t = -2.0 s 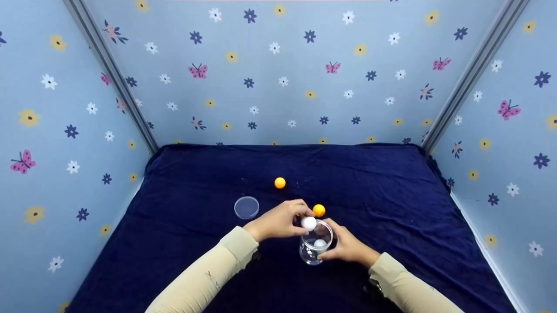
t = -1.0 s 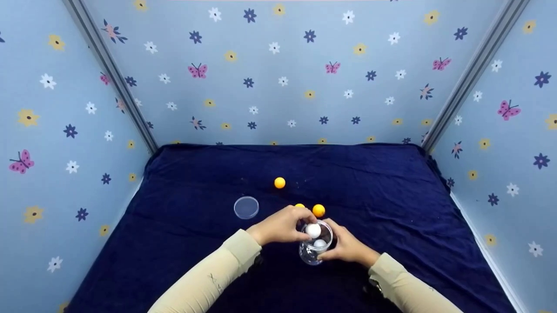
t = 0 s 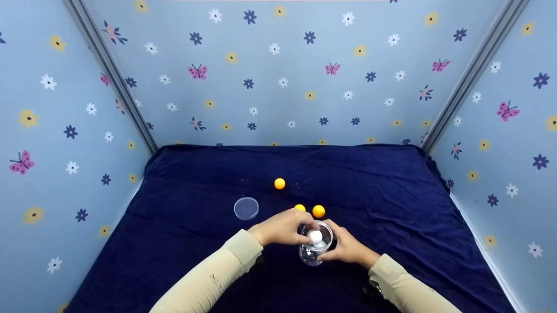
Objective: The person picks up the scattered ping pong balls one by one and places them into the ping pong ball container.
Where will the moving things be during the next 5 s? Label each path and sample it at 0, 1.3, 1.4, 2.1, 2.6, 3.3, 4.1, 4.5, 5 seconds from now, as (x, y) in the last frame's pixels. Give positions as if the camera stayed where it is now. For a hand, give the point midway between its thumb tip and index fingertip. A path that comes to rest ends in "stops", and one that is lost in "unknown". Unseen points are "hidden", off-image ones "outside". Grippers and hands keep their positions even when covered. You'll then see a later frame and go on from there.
white ping pong ball: (315, 237) (308, 253) stops
left hand: (308, 232) (310, 227) (310, 225) (307, 217) (302, 213) (295, 210) (287, 208) (285, 208) (282, 209)

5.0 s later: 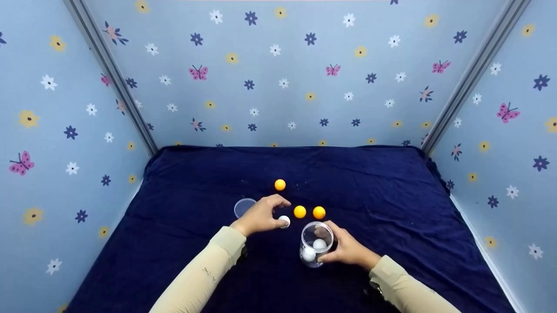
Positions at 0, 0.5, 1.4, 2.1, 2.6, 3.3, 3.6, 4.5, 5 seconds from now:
white ping pong ball: (284, 222) (284, 222) (284, 222) (284, 222) (283, 220) (282, 216) (281, 212) (284, 211) (286, 210)

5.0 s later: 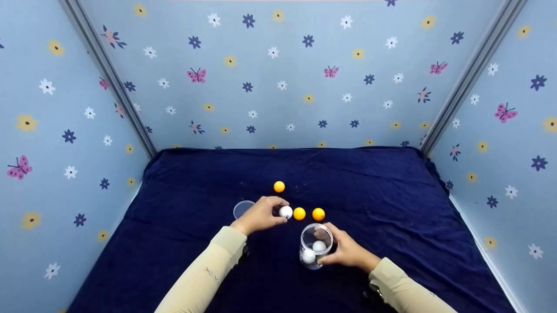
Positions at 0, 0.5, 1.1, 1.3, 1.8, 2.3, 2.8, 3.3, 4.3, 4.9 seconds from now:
white ping pong ball: (285, 212) (289, 212) (294, 211) (296, 212) (301, 213) (304, 215) (309, 221) (315, 230) (316, 238) (319, 250)
left hand: (281, 209) (285, 209) (290, 208) (292, 209) (296, 210) (299, 213) (303, 219) (309, 227) (309, 235) (308, 235)

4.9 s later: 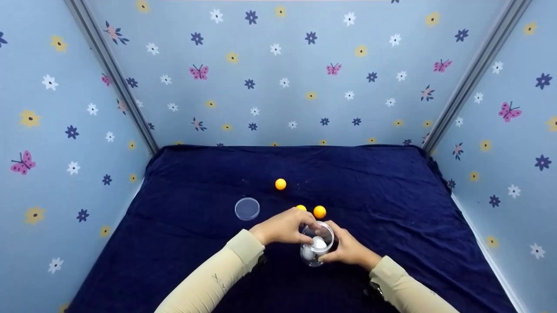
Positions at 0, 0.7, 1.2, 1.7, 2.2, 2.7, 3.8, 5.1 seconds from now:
left hand: (309, 232) (309, 226) (299, 208) (284, 194) (279, 190) (278, 185) (276, 180) (276, 179)

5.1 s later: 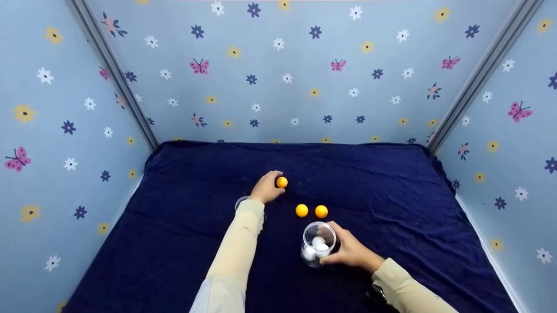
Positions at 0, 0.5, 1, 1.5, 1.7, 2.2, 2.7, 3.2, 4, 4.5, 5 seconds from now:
orange ping pong ball: (282, 183) (282, 182) (282, 183) (283, 181) (283, 180) (283, 180) (285, 184) (287, 187) (285, 191) stops
left hand: (278, 178) (277, 178) (277, 177) (277, 177) (277, 176) (279, 177) (280, 181) (281, 185) (280, 188) stops

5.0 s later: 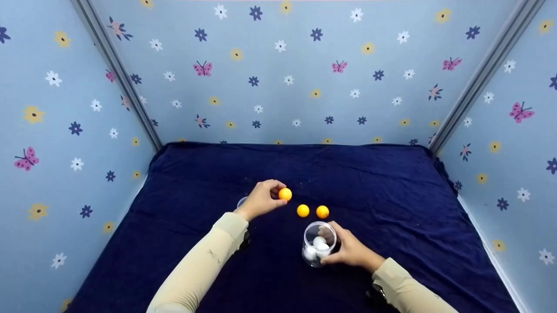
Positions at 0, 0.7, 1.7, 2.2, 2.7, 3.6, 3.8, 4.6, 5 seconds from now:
orange ping pong ball: (285, 194) (286, 194) (296, 196) (303, 200) (309, 208) (314, 223) (314, 226) (315, 232) (315, 232)
left hand: (281, 192) (282, 191) (292, 194) (298, 198) (304, 206) (308, 220) (308, 223) (309, 228) (310, 228)

